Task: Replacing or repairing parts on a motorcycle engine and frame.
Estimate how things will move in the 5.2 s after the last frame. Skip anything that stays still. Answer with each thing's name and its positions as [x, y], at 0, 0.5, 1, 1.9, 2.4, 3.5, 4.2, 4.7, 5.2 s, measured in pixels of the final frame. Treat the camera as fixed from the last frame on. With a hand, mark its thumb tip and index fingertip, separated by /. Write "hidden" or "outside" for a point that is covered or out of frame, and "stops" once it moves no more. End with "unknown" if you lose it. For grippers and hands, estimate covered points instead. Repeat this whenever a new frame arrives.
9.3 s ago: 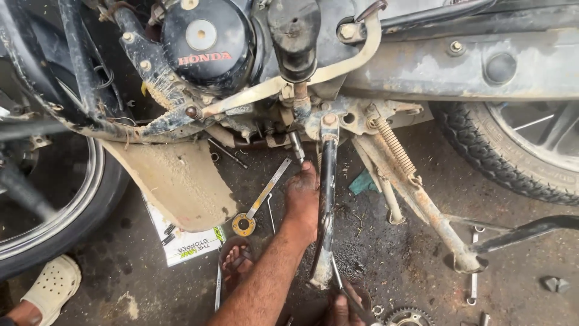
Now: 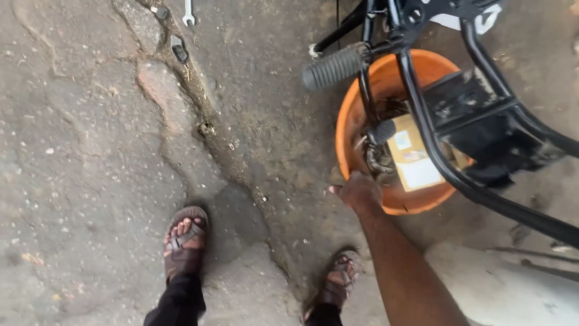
orange plastic basin: [405, 134] [340, 195] [323, 208] [325, 206] [319, 204] [318, 209] [323, 208] stops
small cardboard box: [420, 152] [420, 152] [345, 211] [355, 246] [353, 237] [346, 239] [297, 295] [318, 179] [318, 179]
round brake shoe assembly: hidden hidden hidden hidden hidden hidden [322, 230] [322, 230] [336, 231]
long flat silver metal strip: hidden hidden hidden [314, 201] [314, 201] [314, 201] [314, 201] [314, 201] [309, 236]
right hand: [334, 186]/[355, 178] [311, 269]/[311, 252] [314, 243]/[329, 200] [342, 311]/[338, 294] [274, 242]/[278, 235] [305, 247]/[319, 211] [321, 301]/[328, 271] [283, 224]/[278, 226] [326, 252]/[313, 241]

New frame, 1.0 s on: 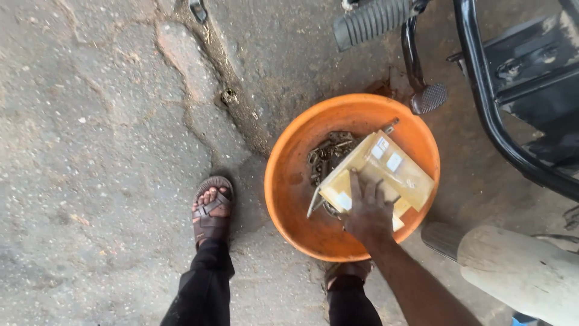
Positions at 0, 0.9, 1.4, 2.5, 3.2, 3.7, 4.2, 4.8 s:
small cardboard box: [375, 181] [385, 218] [383, 209] [377, 211] [321, 266] [348, 147] [348, 147] [346, 162]
round brake shoe assembly: hidden hidden hidden hidden [349, 201] [349, 201] [364, 202] [392, 208]
long flat silver metal strip: hidden [342, 170] [342, 170] [342, 170] [342, 170] [342, 170] [337, 206] [360, 221]
left hand: [332, 320]/[326, 312] [326, 225]/[320, 218] [307, 253]/[302, 243] [285, 223]/[289, 228] [270, 230]/[292, 234] [265, 216]/[265, 218] [286, 218]/[277, 222] [327, 186]/[299, 191]
right hand: [340, 214]/[358, 170] [368, 283]/[364, 265] [299, 211]/[303, 203] [331, 218]/[347, 180] [346, 271]/[354, 241] [308, 193]/[302, 194] [353, 223]/[340, 211] [380, 238]/[382, 232]

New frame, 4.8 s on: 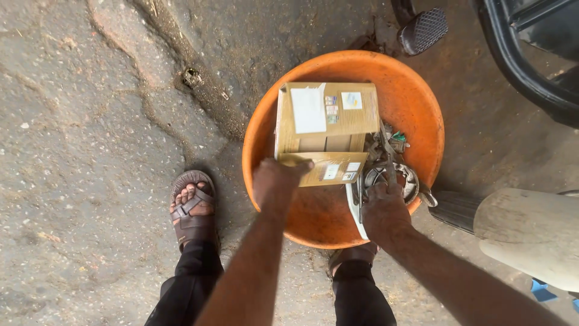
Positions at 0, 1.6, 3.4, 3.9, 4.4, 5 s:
small cardboard box: [326, 132] hidden hidden [270, 194] [286, 163] [286, 163]
small bolt with nut: hidden hidden hidden [360, 165] [421, 279] hidden
round brake shoe assembly: [392, 184] [378, 187] stops
long flat silver metal strip: [355, 204] [341, 176] stops
right hand: [382, 220]/[384, 212] [316, 192]/[305, 176] [324, 164]/[321, 144] [353, 174]/[357, 164] [448, 291]/[414, 284] unknown

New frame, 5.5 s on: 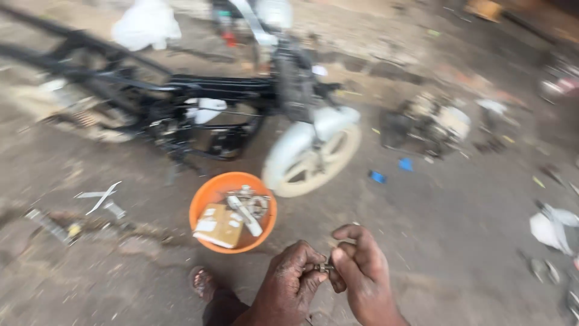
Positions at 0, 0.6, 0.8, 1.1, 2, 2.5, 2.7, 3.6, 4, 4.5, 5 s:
small bolt with nut: [322, 267] [536, 283] [567, 246] outside outside outside outside outside outside outside outside
left hand: [327, 273]/[320, 270] [543, 288]/[538, 276] [566, 249]/[561, 241] outside outside outside outside outside outside outside outside
right hand: [335, 254]/[336, 237] [562, 294]/[540, 305] outside/[573, 259] outside outside outside outside outside outside outside outside

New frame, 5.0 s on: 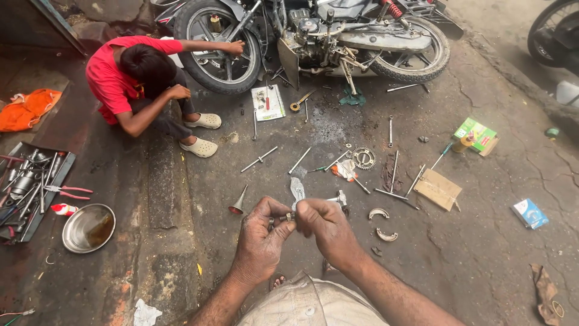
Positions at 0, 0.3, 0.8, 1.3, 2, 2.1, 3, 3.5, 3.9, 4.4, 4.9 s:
small bolt with nut: [289, 216] [321, 204] [389, 193] [397, 197] [403, 206] [396, 206] [325, 210] [251, 216] [187, 230] [125, 189] [38, 125]
left hand: [295, 221]/[291, 219] [328, 211]/[322, 208] [393, 196]/[387, 197] [405, 201]/[401, 199] [390, 198]/[398, 217] [381, 201]/[393, 215] [322, 207]/[330, 224] [232, 217]/[244, 234] [152, 235]/[170, 249] [96, 189]/[113, 200] [12, 119]/[26, 131]
right hand: [298, 205]/[303, 228] [338, 199]/[341, 224] [410, 186]/[399, 192] [406, 184]/[401, 207] [412, 201]/[409, 205] [409, 207]/[405, 200] [332, 212]/[335, 215] [265, 214]/[260, 197] [211, 219]/[218, 218] [144, 193]/[138, 181] [54, 124]/[63, 127]

